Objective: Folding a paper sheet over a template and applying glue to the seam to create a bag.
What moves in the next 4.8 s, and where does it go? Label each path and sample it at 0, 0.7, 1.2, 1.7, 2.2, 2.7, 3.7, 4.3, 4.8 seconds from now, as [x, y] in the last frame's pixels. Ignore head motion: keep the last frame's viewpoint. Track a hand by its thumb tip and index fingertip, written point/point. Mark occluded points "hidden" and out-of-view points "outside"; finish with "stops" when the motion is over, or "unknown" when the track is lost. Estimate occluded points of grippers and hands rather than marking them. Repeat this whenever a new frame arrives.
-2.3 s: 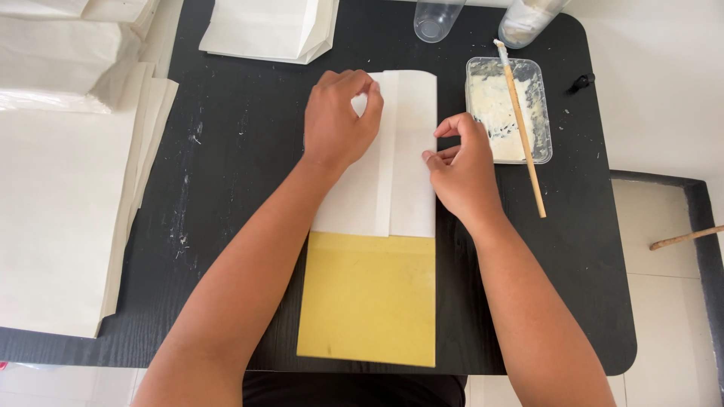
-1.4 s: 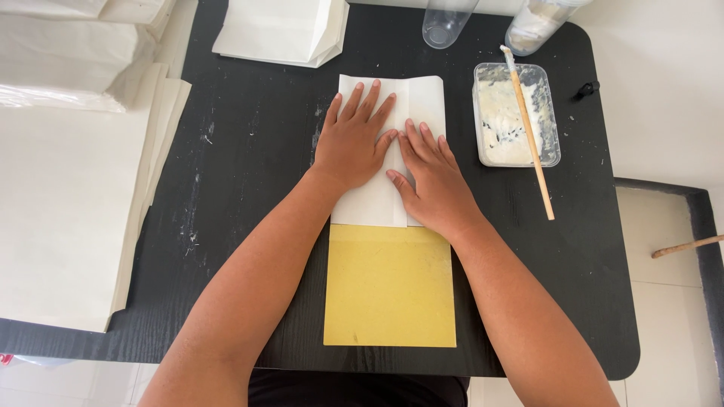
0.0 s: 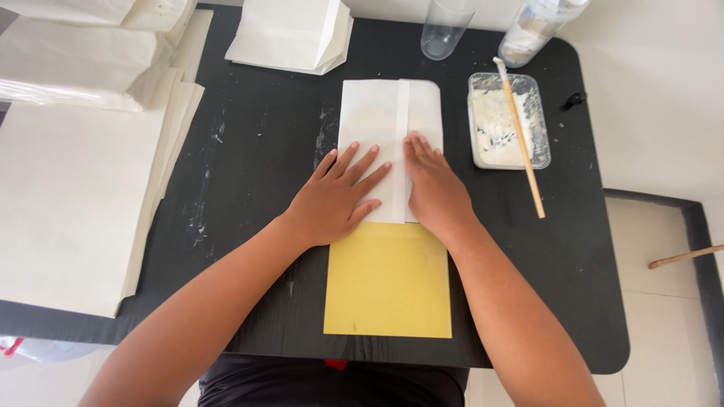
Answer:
white paper sheet: [390, 150] [388, 149] [386, 143] [386, 143] [333, 143] stops
wooden-handled glue brush: [520, 137] [520, 137] [520, 137] [520, 137] [520, 137] [520, 137] [493, 143] [538, 140] [625, 125]
left hand: [379, 203]/[389, 167] [372, 204]/[373, 156] [349, 176]/[352, 130] [349, 185]/[364, 157] [253, 197]/[259, 151] [361, 221]/[363, 186] [360, 221]/[366, 190] [363, 223]/[368, 184] [363, 221]/[367, 184]
right hand: [415, 178]/[406, 143] [392, 168]/[385, 140] [358, 187]/[372, 154] [363, 183]/[372, 152] [365, 186]/[370, 152] [378, 178]/[382, 146] [497, 163]/[504, 159] [541, 128]/[520, 127] [595, 119]/[562, 123]

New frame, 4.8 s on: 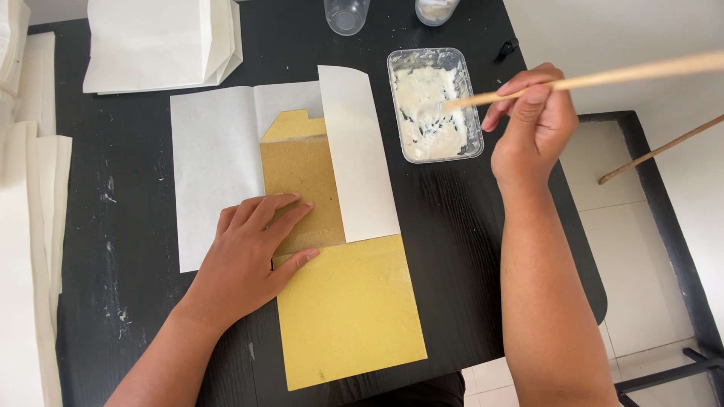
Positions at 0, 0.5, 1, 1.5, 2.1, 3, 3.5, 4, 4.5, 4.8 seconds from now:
wooden-handled glue brush: [571, 83] [518, 70] [500, 70] [501, 71] [535, 77] [496, 78] [550, 62] [405, 80] [276, 71] [280, 85]
left hand: [314, 253]/[307, 207] [312, 254]/[306, 207] [311, 253]/[307, 207] [311, 253]/[307, 207] [311, 253]/[307, 207] [367, 287]/[372, 226] [359, 282]/[359, 234] [355, 285]/[349, 238] [299, 267]/[310, 246] [183, 180]/[191, 167]
right hand: [540, 87]/[503, 93] [460, 93]/[458, 94] [446, 94]/[458, 100] [454, 91]/[455, 98] [478, 99]/[472, 91] [445, 111]/[436, 108] [484, 86]/[474, 77] [348, 118]/[346, 115] [250, 95]/[250, 103] [250, 102]/[256, 105]

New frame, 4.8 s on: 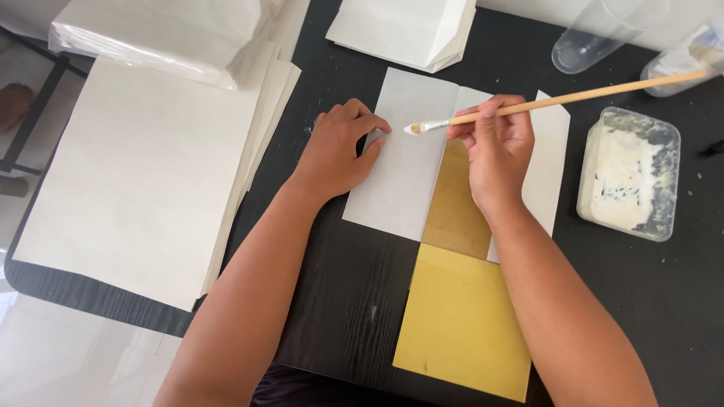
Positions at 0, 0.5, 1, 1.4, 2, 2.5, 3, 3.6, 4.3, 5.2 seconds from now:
wooden-handled glue brush: [543, 103] [530, 105] [479, 151] [481, 174] [463, 178] [467, 151] [470, 154] [470, 150] [490, 150] [487, 165]
left hand: [376, 142]/[388, 134] [387, 138]/[384, 125] [380, 136]/[377, 122] [383, 134]/[386, 124] [381, 135]/[385, 125] [382, 135]/[387, 125] [382, 135]/[386, 125] [378, 129]/[383, 121] stops
right hand: [491, 105]/[488, 107] [434, 133]/[443, 122] [389, 183]/[396, 179] [383, 195]/[389, 196] [373, 208]/[381, 209] [380, 183]/[390, 184] [380, 189]/[390, 192] [388, 180]/[395, 168] [409, 170]/[417, 163] [394, 182]/[398, 174]

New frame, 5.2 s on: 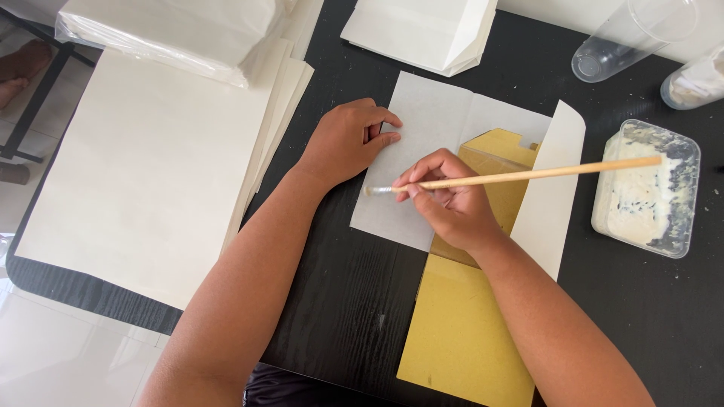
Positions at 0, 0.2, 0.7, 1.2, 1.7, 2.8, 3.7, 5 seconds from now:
wooden-handled glue brush: [507, 177] [484, 182] [493, 143] [507, 148] [507, 157] [473, 176] [517, 170] [564, 149]
left hand: [392, 134]/[397, 125] [392, 134]/[396, 124] [388, 127]/[393, 121] [388, 128]/[394, 121] [387, 128]/[394, 122] [386, 126]/[392, 121] [384, 119]/[393, 117] [473, 297]/[475, 214]
right hand: [408, 191]/[412, 182] [395, 215]/[396, 207] [405, 166]/[412, 168] [425, 155]/[428, 155] [420, 177]/[426, 159] [397, 220]/[398, 202] [425, 160]/[424, 154] [518, 123]/[526, 117]

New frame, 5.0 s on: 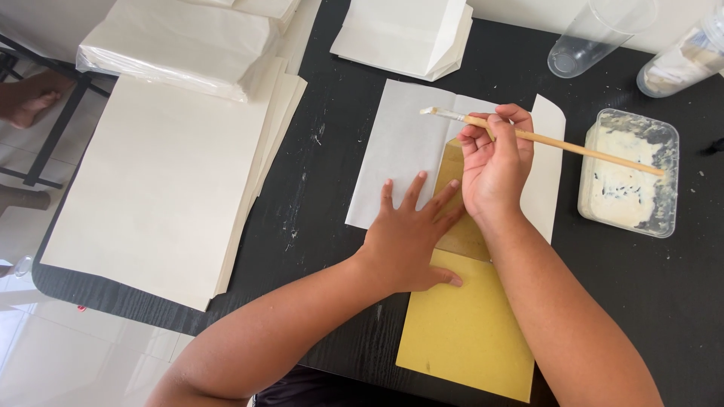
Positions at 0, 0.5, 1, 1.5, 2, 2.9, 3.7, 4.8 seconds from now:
wooden-handled glue brush: [537, 138] [507, 112] [455, 56] [473, 63] [459, 80] [483, 72] [494, 64] [473, 63]
right hand: [493, 117]/[501, 112] [424, 132]/[427, 122] [391, 112]/[398, 110] [398, 104]/[402, 104] [395, 136]/[400, 130] [407, 114]/[414, 109] [418, 85]/[425, 82] [406, 100]/[413, 102]

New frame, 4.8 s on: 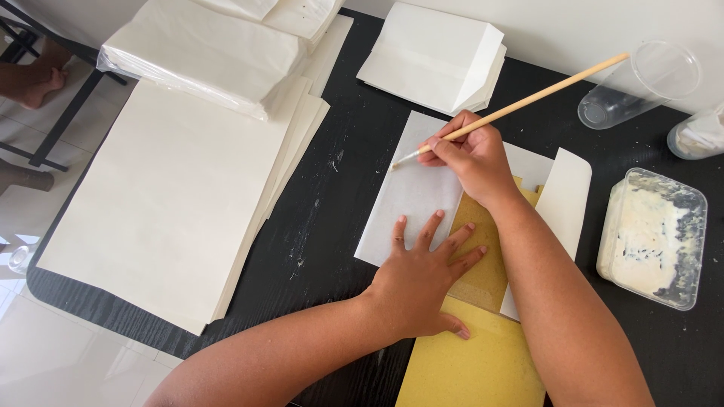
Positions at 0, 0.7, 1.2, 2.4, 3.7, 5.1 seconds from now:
wooden-handled glue brush: [505, 111] [514, 117] [518, 148] [525, 132] [519, 165] outside
right hand: [431, 139]/[437, 141] [433, 139]/[446, 138] [433, 146]/[434, 149] [440, 133]/[448, 136] [429, 133]/[440, 132] [684, 251]/[715, 242]

